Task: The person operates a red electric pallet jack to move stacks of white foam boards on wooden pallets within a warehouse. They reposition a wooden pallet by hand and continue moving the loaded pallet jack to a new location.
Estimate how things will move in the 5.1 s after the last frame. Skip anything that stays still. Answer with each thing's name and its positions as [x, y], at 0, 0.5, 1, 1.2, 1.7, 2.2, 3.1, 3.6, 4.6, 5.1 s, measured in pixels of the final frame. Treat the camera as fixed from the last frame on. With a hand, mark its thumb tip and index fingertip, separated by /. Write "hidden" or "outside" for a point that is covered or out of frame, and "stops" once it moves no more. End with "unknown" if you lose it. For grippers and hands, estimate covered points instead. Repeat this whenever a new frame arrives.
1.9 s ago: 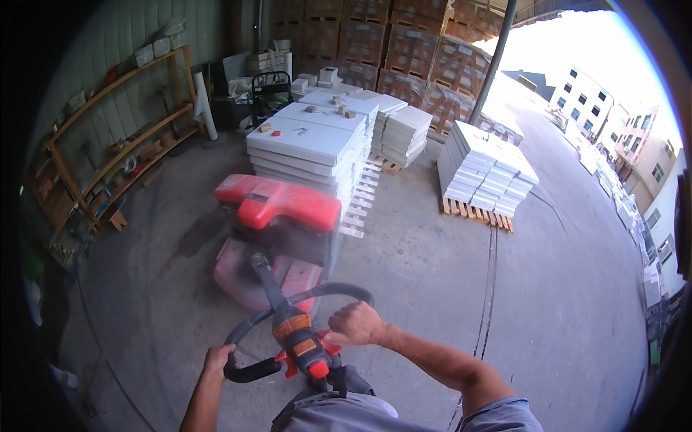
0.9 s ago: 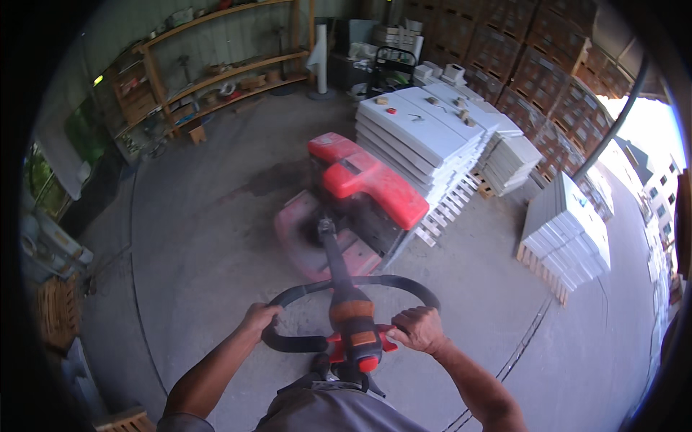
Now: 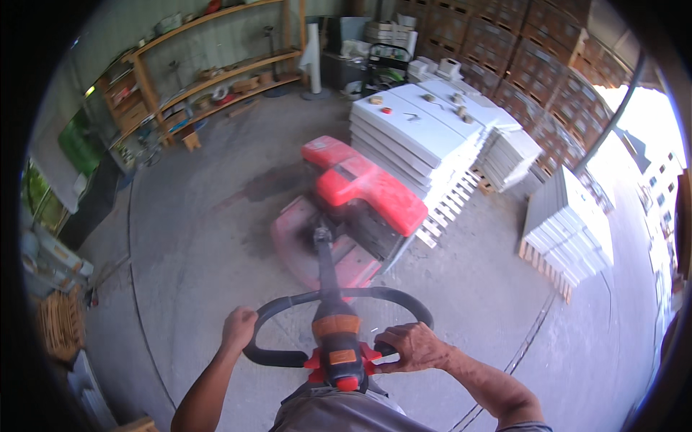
red electric pallet jack: [341, 219] [364, 213] [348, 198] [321, 194] [318, 212] [349, 268] [236, 409] [281, 415] [291, 411] [340, 431]
pallet stacked with white foam boards: [416, 140] [440, 137] [423, 122] [392, 113] [391, 113] [438, 153] [262, 300] [278, 325] [381, 356] [427, 364]
left hand: [254, 312]/[251, 312] [231, 316]/[227, 311] [245, 309]/[242, 324] [249, 310]/[242, 324] [226, 332]/[223, 344] [218, 373]/[220, 382] outside [222, 398]/[230, 399] outside outside
right hand: [377, 369]/[383, 346] [360, 354]/[374, 327] [362, 353]/[378, 329] [370, 349]/[379, 329] [346, 387]/[361, 360] outside/[360, 405] outside outside/[376, 424] [346, 415]/[342, 373] outside/[348, 410]

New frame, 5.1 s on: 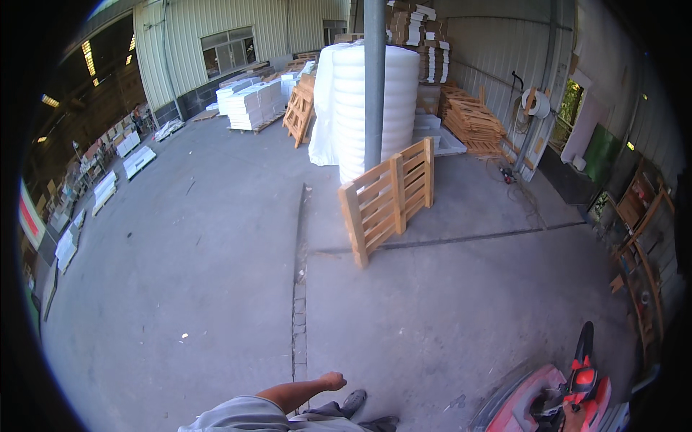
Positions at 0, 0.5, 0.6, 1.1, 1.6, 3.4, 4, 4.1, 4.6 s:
red electric pallet jack: [557, 404] [549, 416] [546, 421] outside outside [475, 385] [473, 356] [484, 356] [524, 337]
pallet stacked with white foam boards: [614, 418] hidden hidden hidden hidden [569, 406] [570, 377] [576, 386] [606, 352]
left hand: [344, 382]/[339, 382] [341, 401]/[336, 400] [344, 402]/[340, 403] [330, 393]/[328, 393] [336, 375]/[336, 376] [320, 356]/[314, 362] [374, 330]/[371, 335] [393, 321]/[393, 325] [491, 259]/[496, 264]
right hand: [565, 404]/[564, 409] [556, 395]/[556, 401] [549, 396]/[550, 400] [521, 378]/[527, 377] [518, 385]/[522, 388] [490, 382]/[484, 385] [498, 388]/[491, 390] [487, 389]/[481, 389] [466, 380]/[481, 379]

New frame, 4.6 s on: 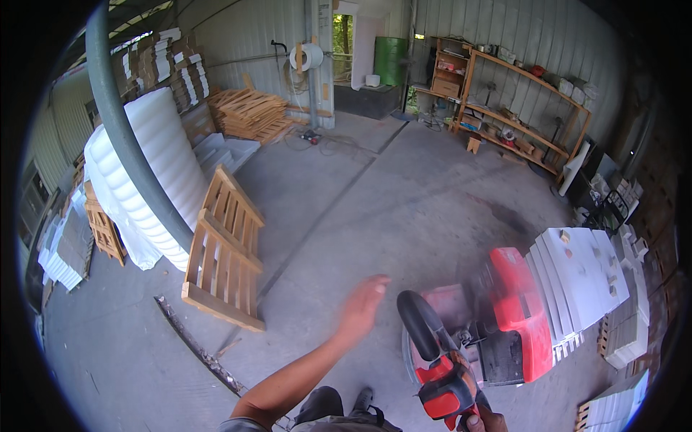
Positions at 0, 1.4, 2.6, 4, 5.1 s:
red electric pallet jack: [481, 329] [508, 313] [456, 306] [443, 306] [336, 283]
pallet stacked with white foam boards: [575, 281] [587, 264] [533, 266] [525, 261] [304, 322]
left hand: [381, 288]/[387, 280] [419, 306]/[401, 320] [421, 310]/[408, 319] [402, 311]/[393, 319] [241, 356]/[238, 360]
right hand: [473, 417]/[476, 387] [461, 412]/[452, 411] [421, 418]/[438, 418] [399, 423]/[421, 428] [519, 370]/[547, 361]

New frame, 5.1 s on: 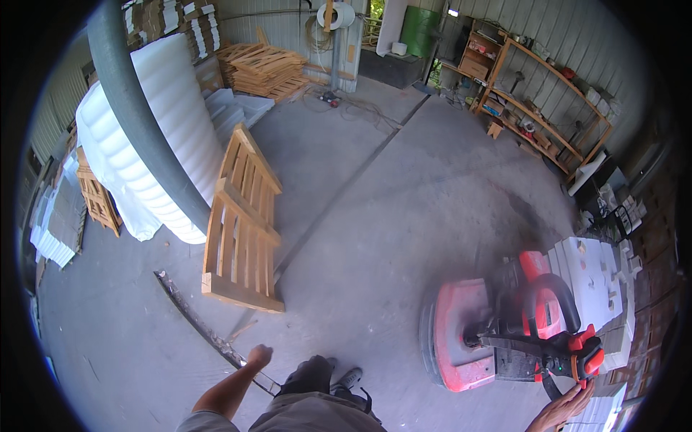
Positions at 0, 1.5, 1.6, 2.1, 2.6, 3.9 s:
red electric pallet jack: [503, 333] hidden hidden [391, 355] stops
empty wooden pallet: [243, 225] [233, 236] [235, 244] [239, 240] [254, 260] [196, 257]
left hand: [272, 352]/[266, 354] [227, 285]/[223, 310] [228, 285]/[223, 310] [233, 285]/[226, 306] [261, 282]/[254, 305] [147, 282]/[130, 277]
right hand: [581, 381]/[595, 373] [243, 178]/[250, 183] [241, 177]/[246, 180] [234, 188]/[238, 193] [243, 192]/[247, 196] [265, 238]/[264, 242]

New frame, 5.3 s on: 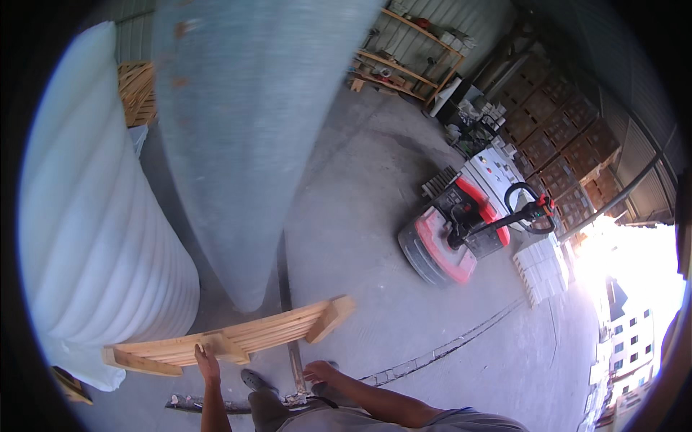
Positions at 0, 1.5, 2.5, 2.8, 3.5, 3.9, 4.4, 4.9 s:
red electric pallet jack: [460, 229] [460, 229] [473, 226] [470, 227] [467, 230] [470, 231] [475, 233] [491, 240]
pallet stacked with white foam boards: [489, 181] [489, 181] [489, 181] [541, 190] [545, 208] [550, 210] [556, 211] [566, 215]
empty wooden pallet: [229, 340] hidden [447, 298] stops
left hand: [206, 344]/[195, 343] [483, 196]/[477, 195] [517, 218]/[507, 222] [512, 229]/[503, 233] [507, 244]/[499, 251] [505, 248]/[495, 253] [516, 252]/[508, 258] [544, 262]/[540, 274]
right hand: [303, 366]/[302, 369] [442, 362]/[436, 364] [539, 253]/[541, 247] [532, 266]/[532, 262] [519, 283]/[522, 280] [524, 286]/[524, 282] [534, 290]/[534, 287] [564, 298]/[559, 292]

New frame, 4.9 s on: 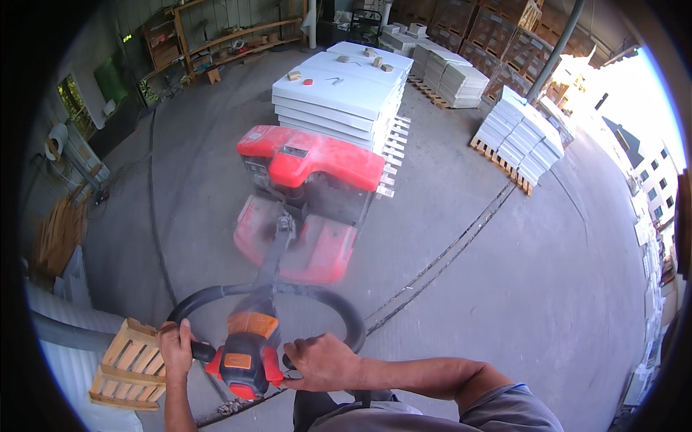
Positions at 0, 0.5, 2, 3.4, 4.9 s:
red electric pallet jack: [297, 205] [306, 155] [485, 47] outside [341, 114]
pallet stacked with white foam boards: [341, 99] [366, 26] outside outside [333, 38]
left hand: [185, 321]/[189, 341] [128, 390]/[145, 418] unknown
right hand: [288, 381]/[301, 353] outside unknown

